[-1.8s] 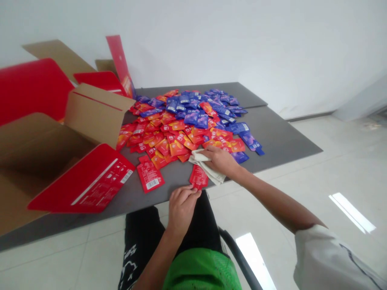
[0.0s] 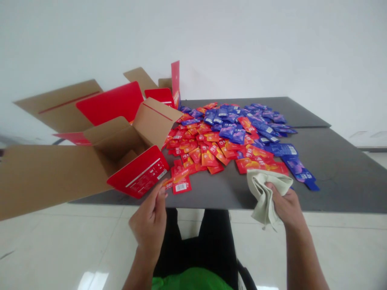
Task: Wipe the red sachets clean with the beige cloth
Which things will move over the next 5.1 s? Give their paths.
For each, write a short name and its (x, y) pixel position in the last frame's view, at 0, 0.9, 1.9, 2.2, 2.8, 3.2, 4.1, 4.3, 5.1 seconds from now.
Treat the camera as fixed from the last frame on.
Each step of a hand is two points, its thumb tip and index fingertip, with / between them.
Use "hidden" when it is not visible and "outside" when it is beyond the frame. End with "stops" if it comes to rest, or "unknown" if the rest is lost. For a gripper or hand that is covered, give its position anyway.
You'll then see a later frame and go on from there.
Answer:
beige cloth: (266, 193) (265, 198) (266, 203) (266, 207) (272, 217) (277, 220) (271, 215) (263, 198) (239, 183)
red sachet: (177, 178) (187, 176) (177, 172) (178, 171) stops
red sachet: (248, 165) (248, 165) (248, 165) (248, 165) (251, 165) (247, 162) (228, 188) (228, 189) (226, 192)
left hand: (164, 193)/(162, 183) (189, 196)/(197, 188) (192, 187)/(192, 183) (211, 189)/(210, 182) (254, 171)/(248, 161) (246, 162)/(241, 166) (229, 215)/(234, 203) (224, 214)/(231, 206) (220, 212)/(229, 207)
right hand: (265, 183)/(262, 188) (262, 189)/(259, 187) (263, 193)/(259, 191) (264, 198)/(258, 192) (272, 215)/(264, 209) (272, 215)/(265, 210) (271, 210)/(261, 205) (265, 189)/(259, 193) (239, 178)/(232, 170)

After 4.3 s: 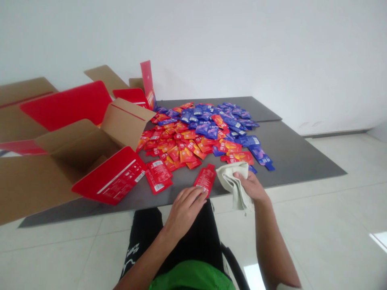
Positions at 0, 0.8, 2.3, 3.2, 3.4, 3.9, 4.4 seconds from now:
beige cloth: (234, 182) (215, 173) (209, 176) (201, 192) (206, 180) (205, 188) (214, 171)
red sachet: (205, 180) (204, 183) (202, 185) (206, 175) (201, 189) (206, 171) (203, 181)
right hand: (234, 174)/(231, 179) (215, 169)/(208, 163) (207, 174)/(202, 166) (204, 187)/(197, 181) (204, 180)/(199, 173) (206, 182)/(199, 175) (212, 165)/(208, 159)

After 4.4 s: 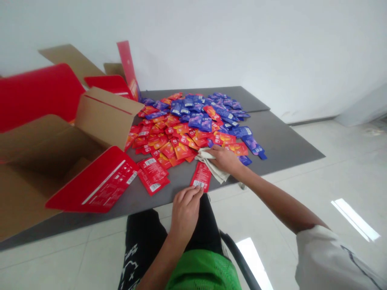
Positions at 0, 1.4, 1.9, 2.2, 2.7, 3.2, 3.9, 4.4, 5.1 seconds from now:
beige cloth: (211, 164) (236, 178) (235, 166) (208, 176) (207, 181) (205, 182) (212, 165) stops
red sachet: (201, 176) (210, 173) (209, 172) (207, 174) (210, 164) (210, 165) (206, 176) stops
left hand: (200, 197)/(206, 191) (205, 189)/(214, 184) (205, 202)/(213, 194) stops
right hand: (209, 159)/(204, 153) (235, 172)/(231, 170) (234, 161)/(232, 157) (209, 176)/(202, 169) (209, 178)/(201, 172) (207, 181)/(199, 174) (211, 161)/(205, 155) (210, 163)/(205, 157) (213, 166)/(205, 158)

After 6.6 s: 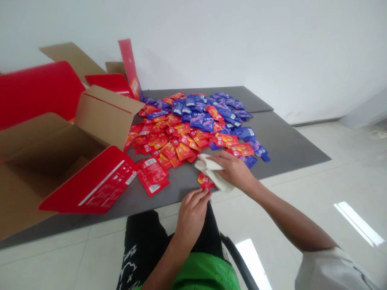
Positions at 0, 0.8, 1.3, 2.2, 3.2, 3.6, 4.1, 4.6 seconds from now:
beige cloth: (212, 171) (213, 168) (209, 176) (204, 182) (213, 163) (232, 170) (242, 170) (240, 171)
red sachet: (206, 180) (206, 177) (205, 184) (208, 164) (207, 175) (208, 170) (209, 173) (142, 167)
left hand: (206, 201)/(213, 193) (206, 201)/(213, 193) (206, 200)/(213, 193) (207, 200)/(213, 194) (206, 200)/(212, 194) (209, 193)/(212, 177) (207, 190)/(209, 183) (145, 183)/(146, 164)
right hand: (213, 167)/(205, 160) (211, 163)/(205, 157) (208, 174)/(201, 167) (208, 177)/(199, 169) (210, 157)/(205, 151) (231, 162)/(230, 159) (240, 161)/(238, 163) (237, 163)/(237, 166)

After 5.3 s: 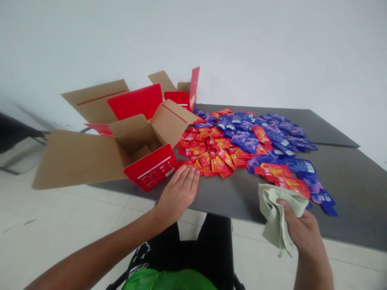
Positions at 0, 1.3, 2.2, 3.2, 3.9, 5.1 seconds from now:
beige cloth: (279, 214) (280, 237) (281, 238) (277, 213) (237, 188) (239, 198)
red sachet: (276, 171) (285, 172) (267, 156) (237, 191) (232, 196) (229, 199)
left hand: (190, 185)/(201, 173) (275, 178)/(274, 168) (258, 163)/(255, 166) (233, 218)/(239, 207) (228, 218)/(237, 212) (227, 218)/(235, 215)
right hand: (276, 202)/(277, 206) (275, 230)/(274, 227) (278, 233)/(273, 228) (281, 201)/(272, 202) (237, 184)/(231, 175) (242, 194)/(234, 183)

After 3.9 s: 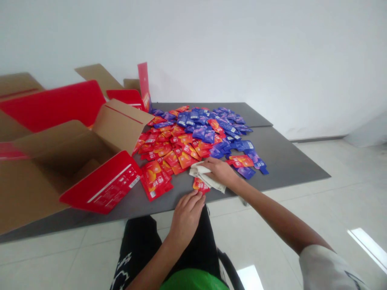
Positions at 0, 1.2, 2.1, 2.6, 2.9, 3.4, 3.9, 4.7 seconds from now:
beige cloth: (205, 176) (208, 184) (207, 181) (206, 187) (211, 172) (211, 173) (210, 172) (201, 189)
red sachet: (201, 184) (199, 187) (200, 188) (201, 182) (202, 182) (202, 182) (202, 182) (205, 172)
right hand: (204, 172)/(198, 166) (209, 179)/(201, 172) (209, 178)/(201, 170) (207, 181)/(199, 174) (209, 170)/(204, 163) (210, 169)/(204, 162) (209, 169)/(203, 162) (203, 188)/(196, 181)

